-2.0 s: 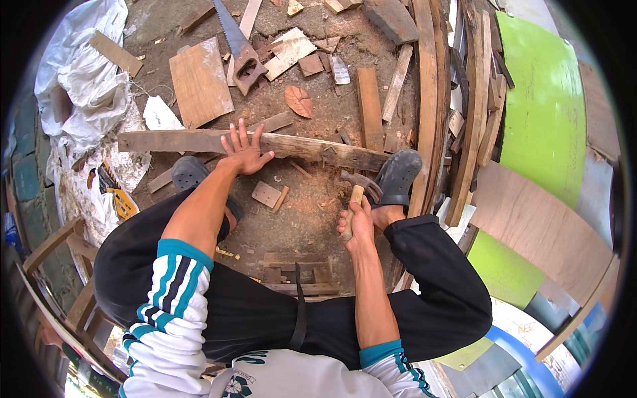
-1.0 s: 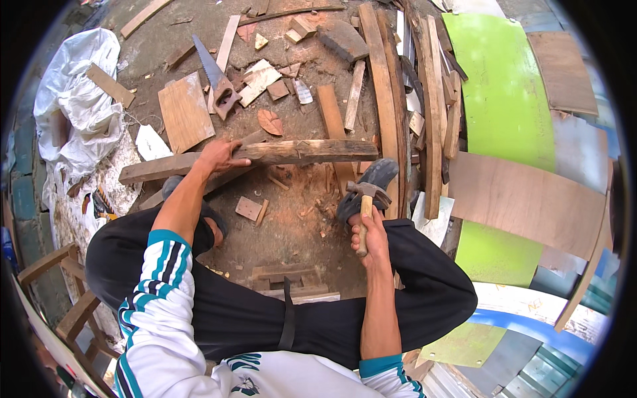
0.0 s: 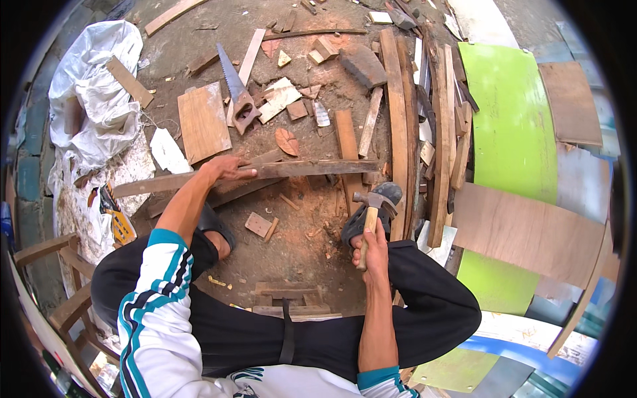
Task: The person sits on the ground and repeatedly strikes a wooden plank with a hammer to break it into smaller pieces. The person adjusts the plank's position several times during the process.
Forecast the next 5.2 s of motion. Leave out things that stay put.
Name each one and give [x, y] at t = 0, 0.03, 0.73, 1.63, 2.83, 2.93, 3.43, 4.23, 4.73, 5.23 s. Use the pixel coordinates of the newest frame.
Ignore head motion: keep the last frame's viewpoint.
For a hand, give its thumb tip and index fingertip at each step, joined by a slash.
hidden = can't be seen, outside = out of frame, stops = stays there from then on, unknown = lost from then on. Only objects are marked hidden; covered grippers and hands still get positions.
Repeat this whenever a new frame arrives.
long weathered wooden plank: [247, 172] [246, 172] [249, 174] [240, 190] [245, 184] [248, 181] [255, 184] [248, 191] stops
claw hammer with wooden handle: [371, 219] [370, 220] [355, 209] [335, 186] [351, 186] [355, 186] [333, 200] [340, 185] [356, 190] [324, 189]
left hand: [255, 173]/[249, 159] [254, 173]/[248, 160] [250, 184]/[244, 168] [257, 195]/[248, 167] [257, 194]/[246, 171] [258, 193]/[246, 171] [256, 195]/[249, 173] [257, 198]/[261, 168] stops
right hand: [366, 230]/[377, 219] [365, 230]/[376, 218] [346, 223]/[360, 212] [323, 189]/[326, 199] [343, 188]/[341, 208] [346, 189]/[342, 209] [325, 203]/[323, 219] [325, 195]/[324, 207] [331, 190]/[332, 197] [316, 200]/[319, 206]

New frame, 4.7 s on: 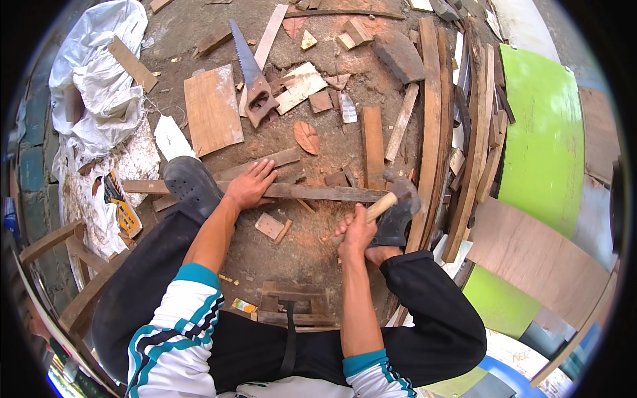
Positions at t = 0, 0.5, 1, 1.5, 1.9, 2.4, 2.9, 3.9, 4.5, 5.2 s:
claw hammer with wooden handle: [378, 208] [344, 201] [362, 189] [352, 163] [357, 161] [362, 208] [394, 293] [358, 280] [360, 268] [364, 278]
small dark wood block: [335, 179] [335, 179] [335, 179] [335, 179] [335, 179] [335, 179] [335, 179] [335, 179] [336, 181] [309, 204]
left hand: [270, 201]/[275, 170] [272, 201]/[275, 171] [272, 201]/[274, 172] [271, 201]/[271, 172] [272, 201]/[272, 173] [271, 199]/[272, 171] [280, 206]/[271, 177] [286, 233]/[283, 226] [332, 188]/[319, 172] [300, 199]/[289, 197]
right hand: [351, 206]/[351, 213] [333, 214]/[336, 219] [350, 205]/[349, 214] [342, 187]/[345, 193] [348, 183]/[351, 190] [352, 229]/[355, 236] [383, 309]/[382, 308] [357, 301]/[362, 278] [357, 297]/[355, 282] [357, 298]/[356, 288]

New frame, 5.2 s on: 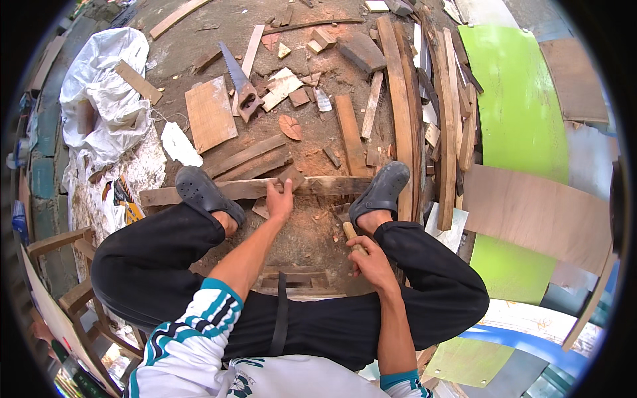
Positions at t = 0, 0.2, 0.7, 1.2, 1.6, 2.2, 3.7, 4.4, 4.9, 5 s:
claw hammer with wooden handle: [350, 233] [350, 233] [377, 222] [378, 220] [370, 229] [371, 233] [319, 203] [315, 196] [308, 196] [308, 198]
small dark wood block: [292, 177] [310, 205] [326, 193] [324, 192] [311, 204] [311, 204] hidden hidden hidden hidden
left hand: [285, 179]/[277, 182] [308, 205]/[300, 207] [327, 197]/[320, 196] [321, 195]/[313, 196] [299, 206]/[290, 197] [277, 194]/[279, 172] [289, 203]/[298, 174] [300, 213]/[286, 178] [303, 205]/[294, 181] [300, 204]/[293, 181]
right hand: [346, 253]/[345, 246] [346, 249]/[350, 240] [387, 249]/[385, 234] [384, 243]/[381, 226] [373, 251]/[372, 235] [372, 250]/[370, 234] [350, 190]/[336, 193] [339, 189]/[330, 196] [316, 203]/[318, 200] [315, 201]/[314, 195]

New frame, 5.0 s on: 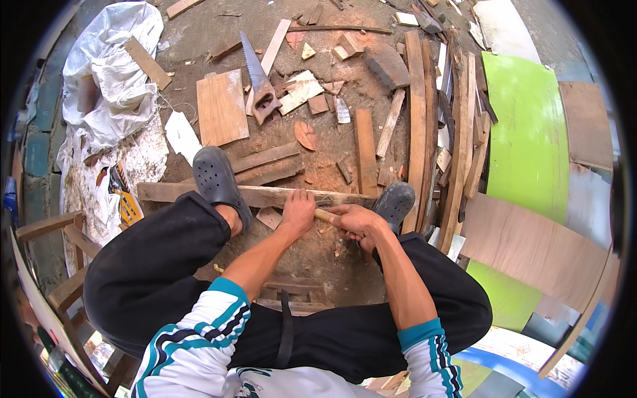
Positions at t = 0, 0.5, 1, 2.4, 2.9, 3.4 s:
long weathered wooden plank: [265, 196] [263, 195] [267, 195] [259, 194] [287, 198] [287, 198]
left hand: [311, 216]/[308, 192] [312, 216]/[312, 194] [311, 217]/[308, 193] [314, 218]/[316, 193] [338, 229]/[338, 208] [341, 218]/[324, 216]
right hand: [332, 220]/[330, 212] [328, 221]/[326, 215] [330, 221]/[326, 216] [329, 223]/[332, 214] [341, 198]/[334, 214] [357, 231]/[368, 232]

